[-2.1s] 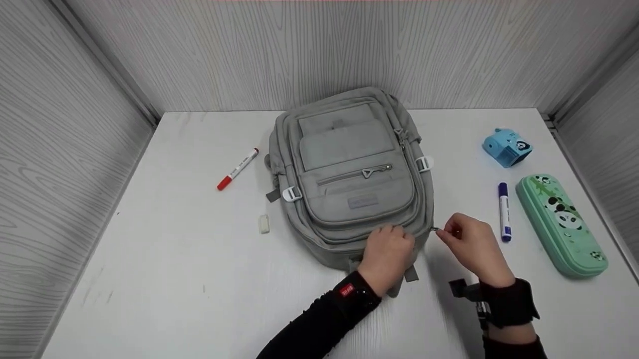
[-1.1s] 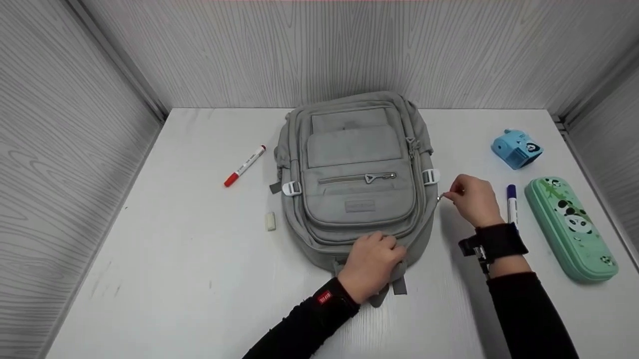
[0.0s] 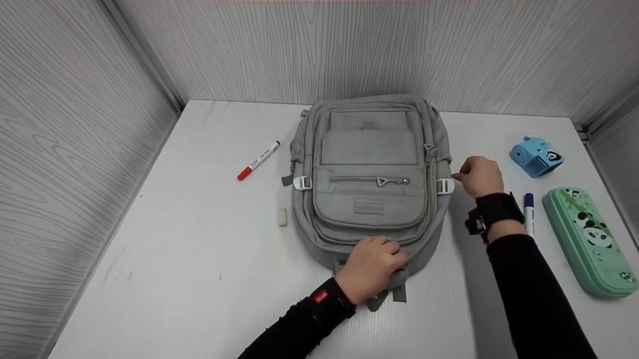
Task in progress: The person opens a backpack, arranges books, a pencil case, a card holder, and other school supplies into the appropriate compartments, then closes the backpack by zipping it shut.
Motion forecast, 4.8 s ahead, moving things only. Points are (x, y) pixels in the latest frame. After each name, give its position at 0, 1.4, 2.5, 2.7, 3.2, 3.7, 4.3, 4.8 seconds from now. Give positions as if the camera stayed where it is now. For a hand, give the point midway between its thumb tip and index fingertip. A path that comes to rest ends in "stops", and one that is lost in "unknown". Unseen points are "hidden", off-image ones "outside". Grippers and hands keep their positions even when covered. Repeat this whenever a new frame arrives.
right hand: (453, 171) (429, 144) (431, 183) (429, 180) (432, 180) (439, 182) (437, 229) (419, 248)

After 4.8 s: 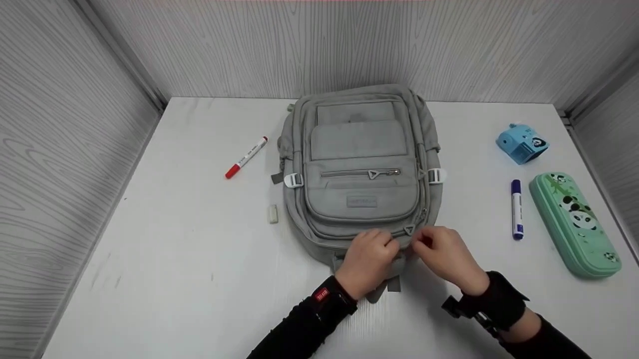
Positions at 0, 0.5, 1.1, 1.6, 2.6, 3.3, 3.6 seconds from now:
gray backpack: (359, 176) (360, 176) (360, 176) (361, 176) (364, 176) (374, 172) hidden
left hand: (387, 244) (406, 240) (414, 231) (418, 227) (339, 237) (317, 232) unknown
right hand: (411, 240) (426, 205) (418, 201) (418, 203) (430, 195) (447, 182) unknown

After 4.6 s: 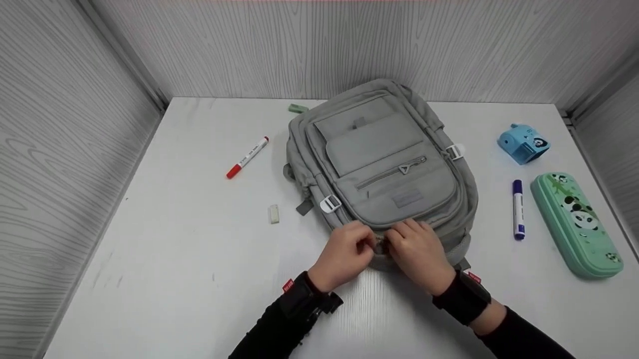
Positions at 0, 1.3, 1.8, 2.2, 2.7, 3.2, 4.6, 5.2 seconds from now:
green panda pencil case: (576, 224) (576, 224) (576, 224) (576, 224) (576, 224) (576, 224) (570, 216) (530, 212)
left hand: (365, 242) (292, 162) (293, 170) (256, 165) (243, 171) (237, 173) (378, 232) (380, 220)
right hand: (385, 232) (392, 233) (398, 231) (410, 228) (413, 227) (414, 228) (574, 220) (539, 224)

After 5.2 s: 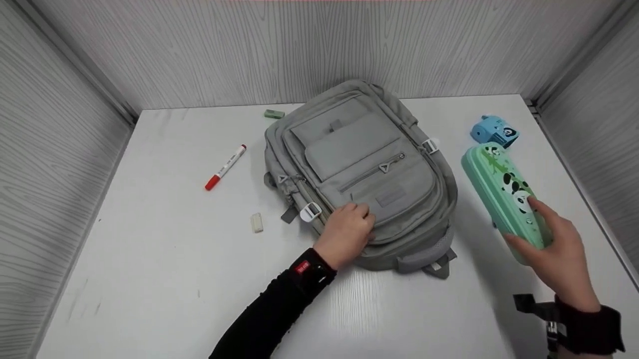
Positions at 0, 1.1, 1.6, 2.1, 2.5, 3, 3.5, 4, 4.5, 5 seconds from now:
green panda pencil case: (505, 200) (407, 198) (401, 184) (394, 170) (389, 157) stops
blue pencil sharpener: (494, 133) (494, 133) (494, 133) (494, 133) (494, 133) (492, 132) (492, 140) (494, 154) (508, 155) (388, 193)
left hand: (364, 220) (343, 150) (344, 151) (344, 156) (343, 158) (342, 159) (342, 162) (340, 162) (339, 157) (339, 157)
right hand: (515, 211) (418, 203) (367, 158) unknown

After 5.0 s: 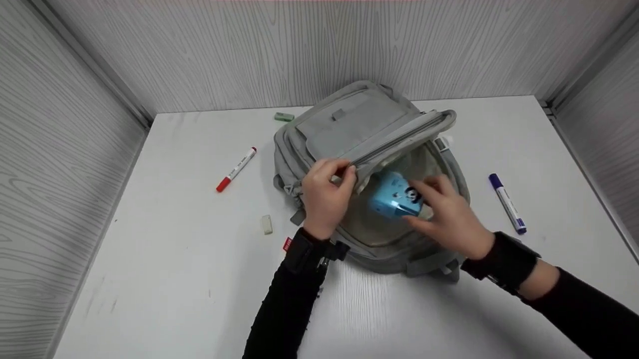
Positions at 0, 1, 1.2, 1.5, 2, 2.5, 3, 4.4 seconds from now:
left hand: (347, 161) (348, 163) (349, 167) (357, 179) (372, 215) (309, 183) (294, 183) unknown
right hand: (405, 194) (361, 176) (361, 188) (381, 216) (400, 204) (387, 219) (393, 217) unknown

